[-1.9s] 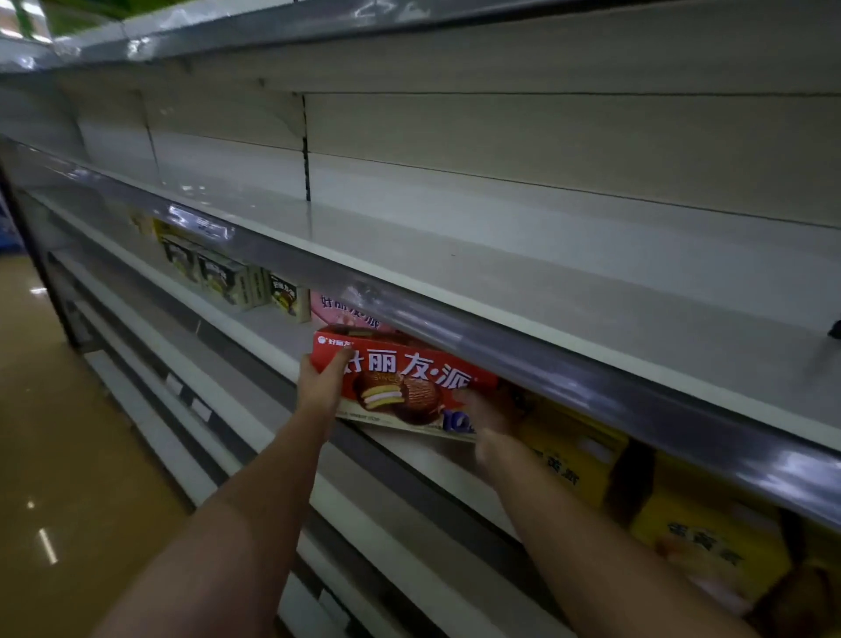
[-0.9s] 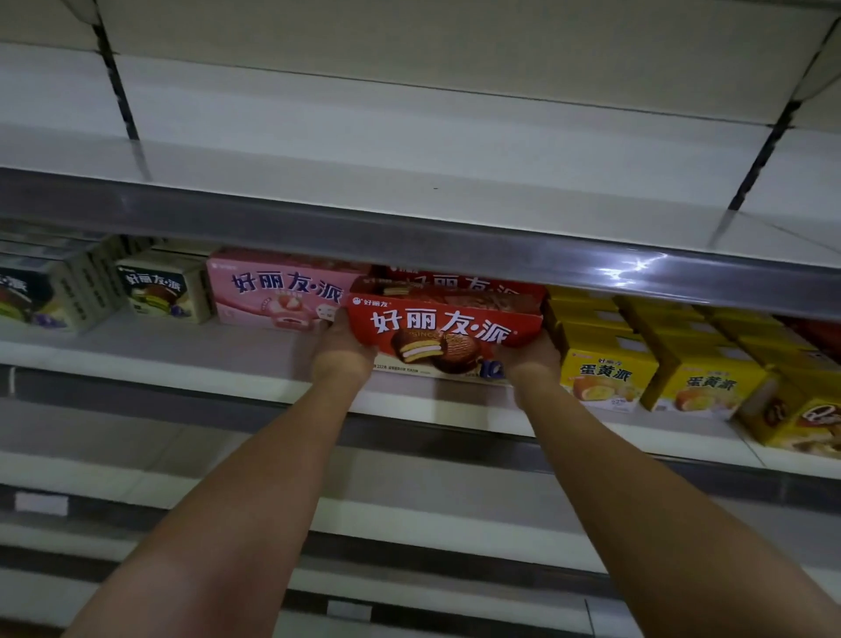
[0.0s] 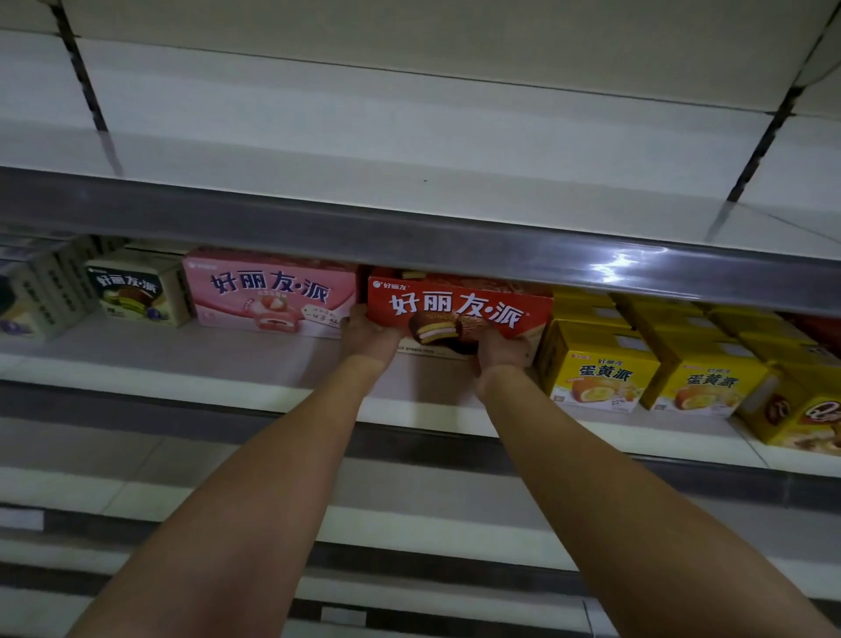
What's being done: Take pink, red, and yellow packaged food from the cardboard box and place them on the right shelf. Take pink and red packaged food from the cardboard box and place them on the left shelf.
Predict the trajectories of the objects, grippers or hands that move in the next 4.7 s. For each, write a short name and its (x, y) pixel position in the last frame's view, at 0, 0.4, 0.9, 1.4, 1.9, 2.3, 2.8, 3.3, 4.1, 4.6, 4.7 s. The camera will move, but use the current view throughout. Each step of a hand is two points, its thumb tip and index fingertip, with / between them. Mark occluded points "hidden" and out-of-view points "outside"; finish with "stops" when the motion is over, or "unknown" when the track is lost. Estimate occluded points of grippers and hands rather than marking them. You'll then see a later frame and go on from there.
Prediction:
red Choco Pie box: (457, 318) (453, 313) (453, 318) (439, 324) (434, 313) stops
left hand: (416, 325)/(379, 308) (436, 309)/(392, 292) (426, 314)/(378, 289) (388, 327)/(376, 314) (485, 368)/(494, 363) outside outside unknown
right hand: (474, 311)/(505, 330) (472, 323)/(497, 319) (469, 330)/(505, 331) (463, 338)/(496, 344) (566, 449)/(640, 455) outside unknown

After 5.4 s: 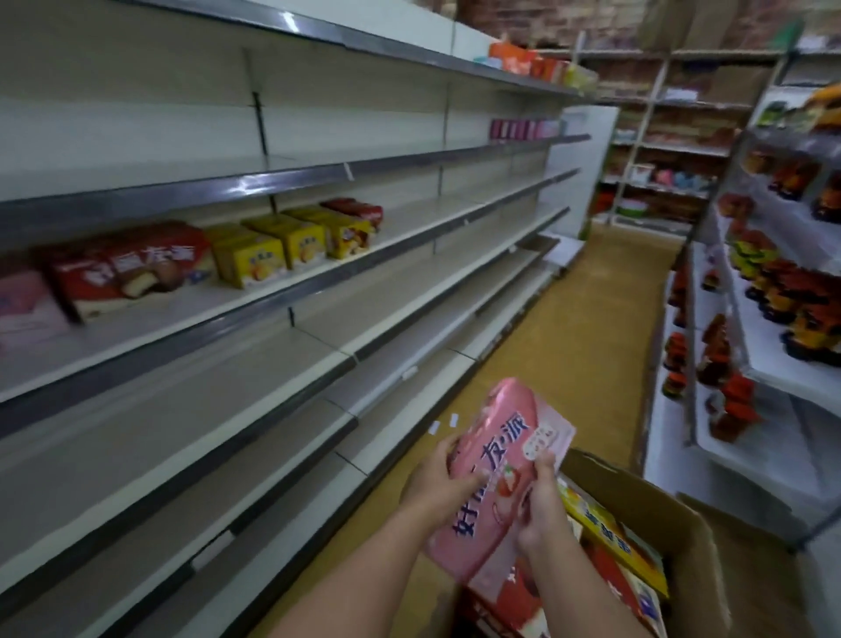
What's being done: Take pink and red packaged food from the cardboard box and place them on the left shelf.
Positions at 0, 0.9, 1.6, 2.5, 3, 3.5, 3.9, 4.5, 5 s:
pink strawberry pie box: (502, 480) (61, 601) outside outside outside outside outside stops
left hand: (492, 472)/(463, 434) outside outside outside outside outside outside (36, 417)/(17, 405) (273, 485)/(277, 481)
right hand: (541, 444)/(496, 464) (171, 501)/(182, 493) outside/(25, 420) outside/(27, 316) outside/(20, 299) (7, 324)/(28, 303) (44, 326)/(101, 313) (151, 400)/(213, 383) (388, 521)/(437, 519)

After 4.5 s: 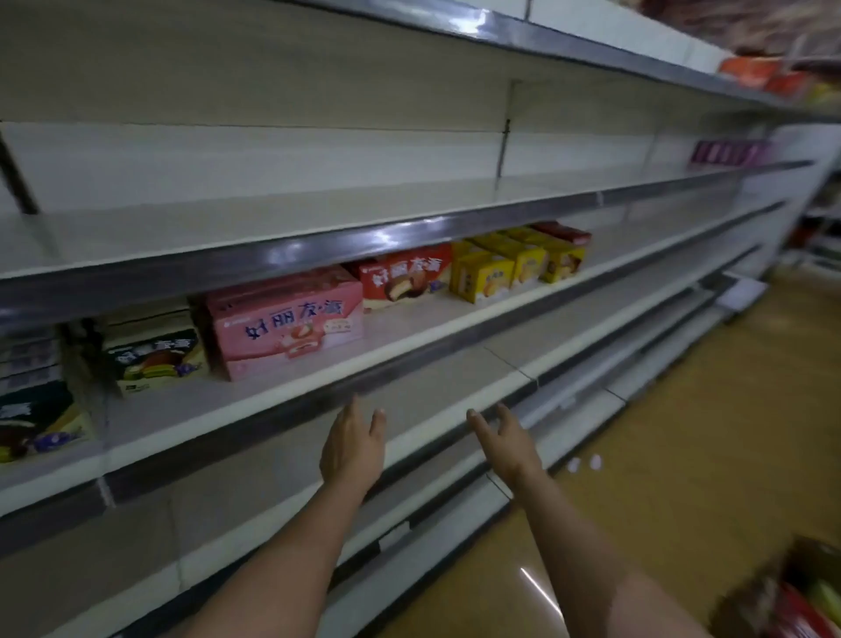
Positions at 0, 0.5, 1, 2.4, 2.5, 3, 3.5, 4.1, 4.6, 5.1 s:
red Choco Pie box: hidden outside outside outside outside outside (633, 523) (459, 396) (438, 323) (432, 302)
left hand: (376, 404)/(351, 388) (567, 518)/(548, 509) outside outside outside outside/(762, 585) (595, 543)/(530, 514) (406, 417)/(372, 376) (374, 355)/(357, 327) (382, 312)/(371, 316)
right hand: (469, 409)/(497, 399) (731, 605)/(763, 615) outside outside outside outside/(814, 610) (696, 539)/(696, 525) (510, 395)/(526, 400) (480, 323)/(490, 319) (470, 296)/(476, 295)

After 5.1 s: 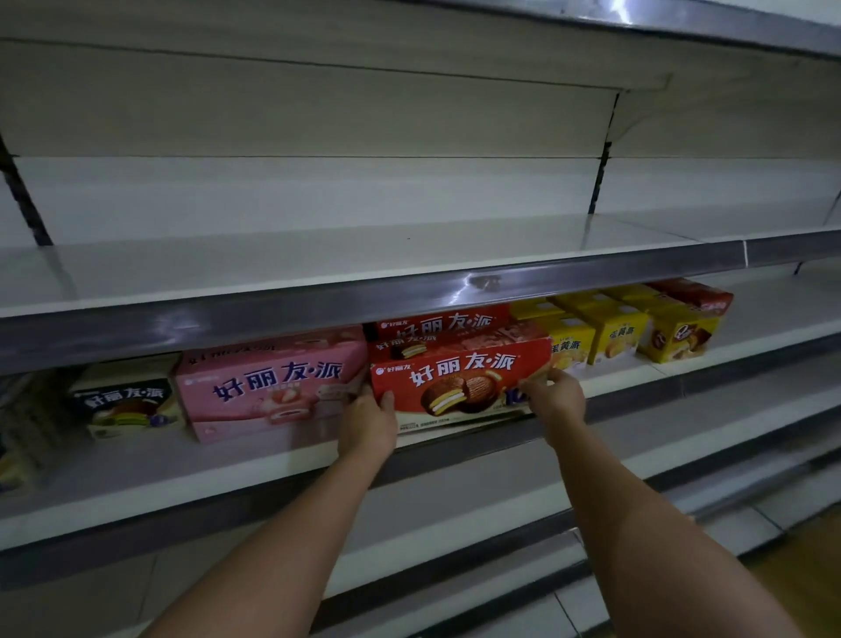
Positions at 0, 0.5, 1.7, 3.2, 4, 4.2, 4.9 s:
red Choco Pie box: (461, 380) (459, 368) (451, 350) (458, 349) stops
left hand: (386, 387)/(378, 387) (412, 391)/(384, 378) (432, 368)/(382, 359) (358, 399)/(332, 379) (343, 450)/(347, 423) (391, 537)/(400, 500) outside
right hand: (518, 378)/(530, 377) (503, 367)/(513, 368) (477, 347)/(493, 348) (451, 359)/(453, 350) (465, 471)/(508, 471) (523, 593)/(578, 595) unknown

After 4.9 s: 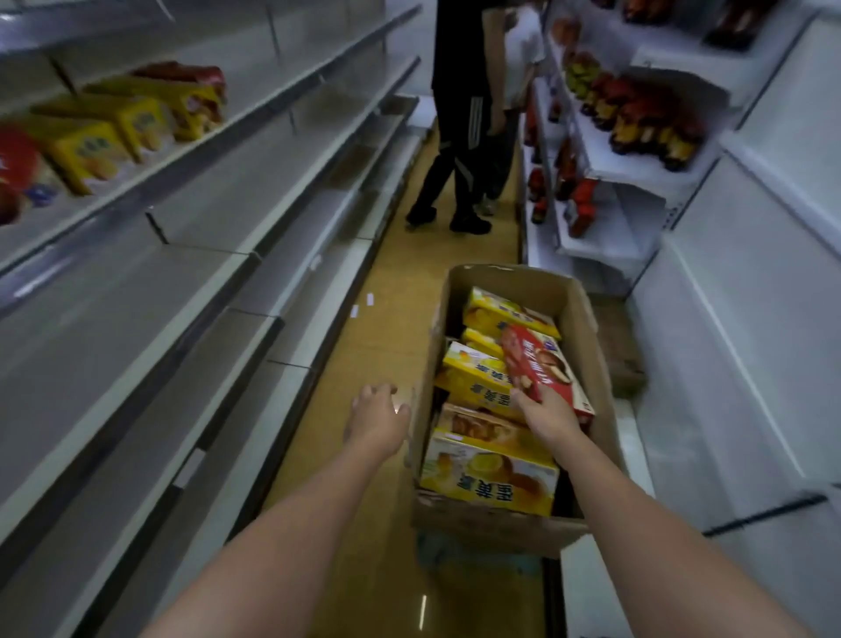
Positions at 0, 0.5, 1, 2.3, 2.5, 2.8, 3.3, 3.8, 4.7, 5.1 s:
red Choco Pie box: (545, 372) (558, 371) (544, 366) (517, 336) (506, 327) (459, 346) (325, 385) (152, 379) outside outside
left hand: (405, 399)/(392, 384) (497, 403)/(479, 386) (517, 380)/(499, 373) (477, 324)/(453, 345) (497, 324)/(450, 351) (439, 350)/(410, 352) (270, 408)/(242, 431) (98, 462)/(16, 439) outside outside
right hand: (509, 384)/(529, 384) (575, 386)/(589, 387) (551, 365)/(559, 371) (537, 327)/(543, 347) (518, 325)/(521, 349) (504, 323)/(522, 334) (370, 351)/(376, 360) (212, 332)/(227, 333) (46, 222)/(60, 216) (47, 193)/(59, 185)

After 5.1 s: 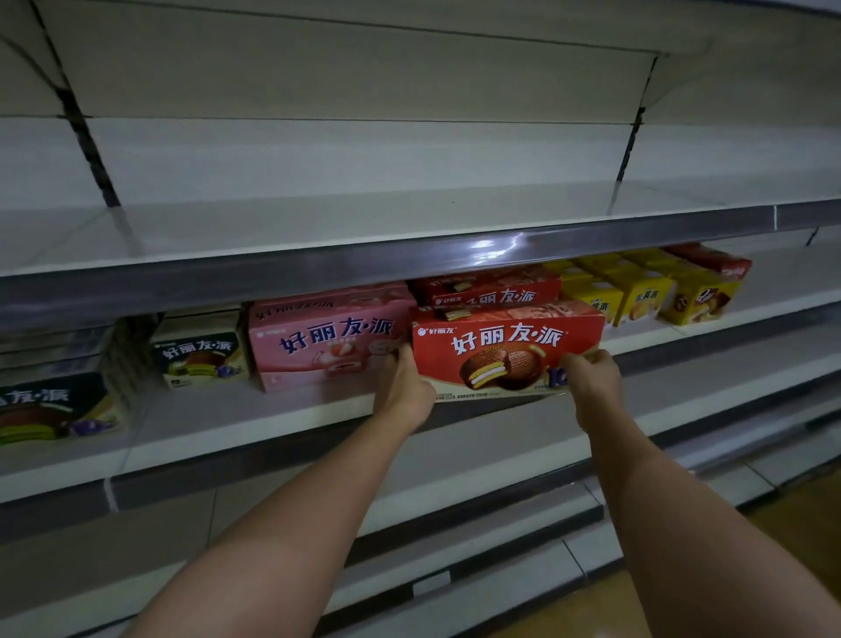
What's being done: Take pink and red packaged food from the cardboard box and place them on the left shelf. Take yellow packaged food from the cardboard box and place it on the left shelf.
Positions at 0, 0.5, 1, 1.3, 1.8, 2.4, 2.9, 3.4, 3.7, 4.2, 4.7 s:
red Choco Pie box: (507, 351) (514, 341) (504, 331) (500, 330) (502, 331) (514, 331) (514, 328) (514, 328) (514, 328) hidden hidden
left hand: (419, 381)/(415, 343) (442, 360)/(427, 325) (438, 349)/(426, 316) (434, 347)/(422, 319) (453, 325)/(433, 323) (436, 336)/(429, 336) (500, 419)/(501, 417) outside outside outside outside
right hand: (558, 359)/(568, 354) (565, 335)/(567, 334) (549, 320)/(560, 321) (548, 307)/(559, 315) (545, 306)/(556, 319) (534, 323)/(554, 325) (603, 471)/(650, 477) outside outside unknown

